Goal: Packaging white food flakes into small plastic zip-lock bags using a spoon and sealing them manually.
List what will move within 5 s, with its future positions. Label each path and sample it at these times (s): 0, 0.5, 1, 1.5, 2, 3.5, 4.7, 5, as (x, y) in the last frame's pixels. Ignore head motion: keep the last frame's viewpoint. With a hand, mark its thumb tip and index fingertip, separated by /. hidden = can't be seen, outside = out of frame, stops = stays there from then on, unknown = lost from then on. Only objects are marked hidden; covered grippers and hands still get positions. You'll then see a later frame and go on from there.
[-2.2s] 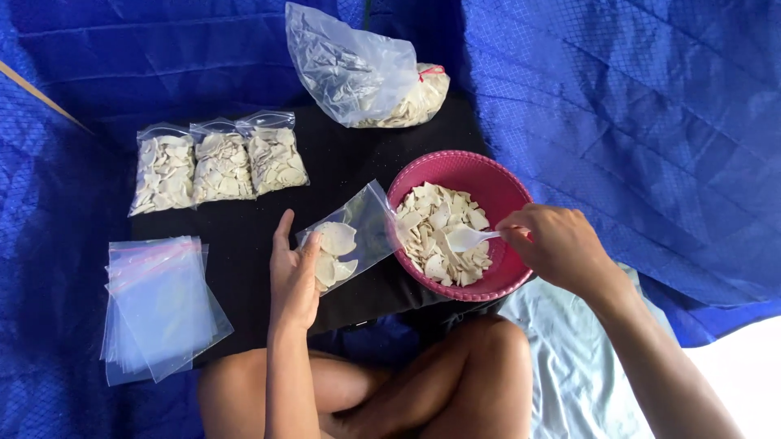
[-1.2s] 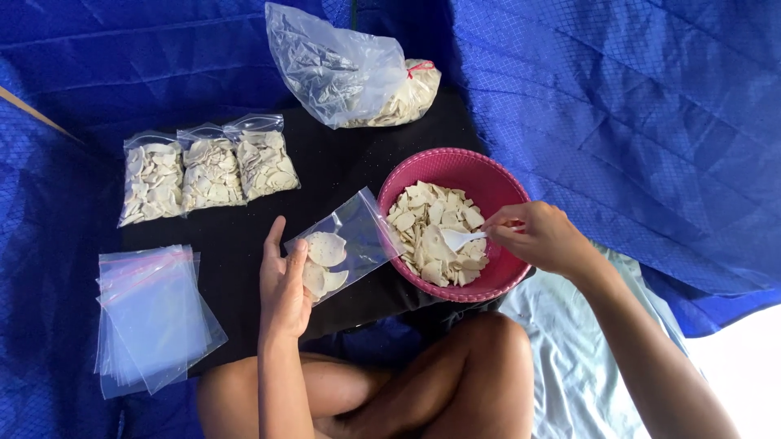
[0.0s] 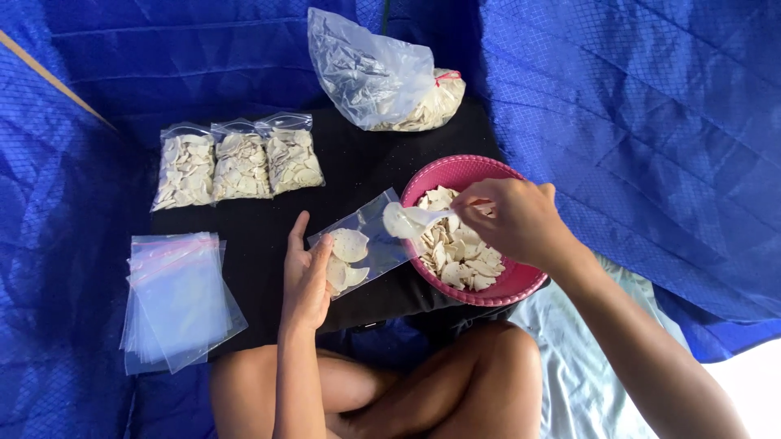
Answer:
white plastic spoon: (430, 217) (428, 201) (436, 159) (443, 157) (422, 194) (466, 184) (485, 235) (458, 228)
small partly filled zip-lock bag: (364, 244) (360, 242) (367, 234) (340, 206) (329, 217) (337, 233) (357, 233) (361, 233)
left hand: (328, 238)/(304, 214) (327, 238)/(304, 214) (356, 257)/(311, 210) (350, 250)/(343, 234) (338, 251)/(328, 238) (309, 252)/(305, 235) (313, 224)/(323, 217) (310, 227)/(323, 218)
right hand: (464, 214)/(461, 211) (463, 199)/(461, 199) (408, 224)/(428, 210) (375, 210)/(415, 198) (361, 240)/(393, 233) (405, 228)/(427, 226) (511, 241)/(510, 238) (483, 236)/(483, 234)

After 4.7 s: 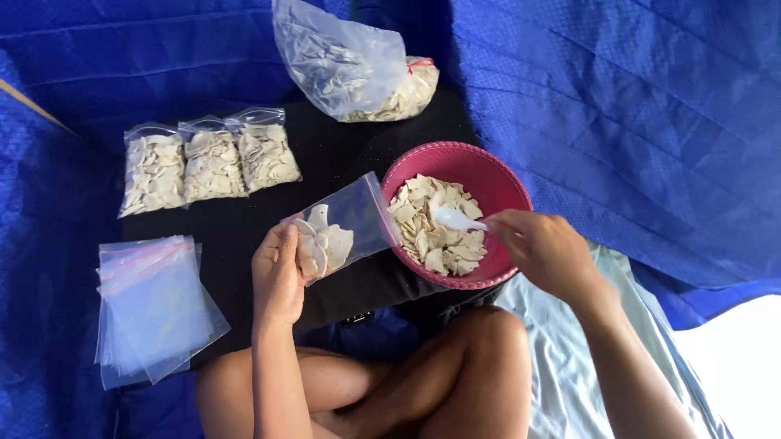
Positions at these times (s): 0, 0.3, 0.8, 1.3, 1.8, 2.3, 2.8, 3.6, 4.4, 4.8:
white plastic spoon: (469, 223) (442, 218) (454, 205) (391, 197) (494, 209) (482, 223) (478, 214) (401, 233) (441, 157) (375, 192)
small partly filled zip-lock bag: (340, 229) (345, 229) (348, 231) (353, 231) (349, 237) (354, 240) (352, 240) (355, 237) (345, 221) (356, 215)
left hand: (294, 223)/(305, 215) (293, 227)/(305, 217) (297, 226)/(307, 213) (303, 229)/(312, 218) (300, 234)/(307, 221) (305, 234)/(310, 222) (305, 235)/(312, 221) (307, 233)/(312, 220) (299, 234)/(306, 217) (320, 241)/(315, 217)
right hand: (494, 227)/(494, 224) (467, 224)/(468, 223) (477, 206)/(474, 206) (414, 196)/(415, 197) (524, 206)/(525, 211) (504, 214)/(504, 222) (505, 206)/(498, 212) (421, 220)/(424, 224) (458, 180)/(454, 175) (392, 214)/(395, 206)

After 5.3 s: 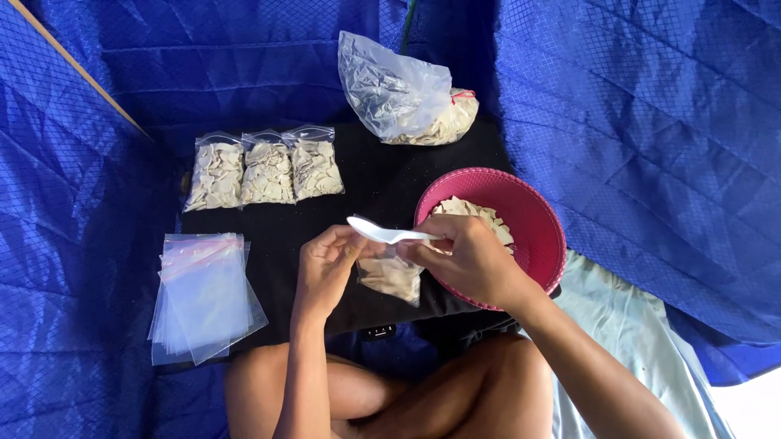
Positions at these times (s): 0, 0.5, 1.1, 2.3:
white plastic spoon: (390, 235) (494, 222) (519, 232) (480, 244)
small partly filled zip-lock bag: (390, 271) (352, 272) (398, 263) (409, 266)
left hand: (372, 236)/(377, 234) (351, 235)/(368, 243) (417, 261)/(404, 224) (437, 304)/(414, 223)
right hand: (408, 253)/(408, 246) (523, 228)/(516, 225) (546, 241)/(541, 237) (508, 242)/(505, 245)

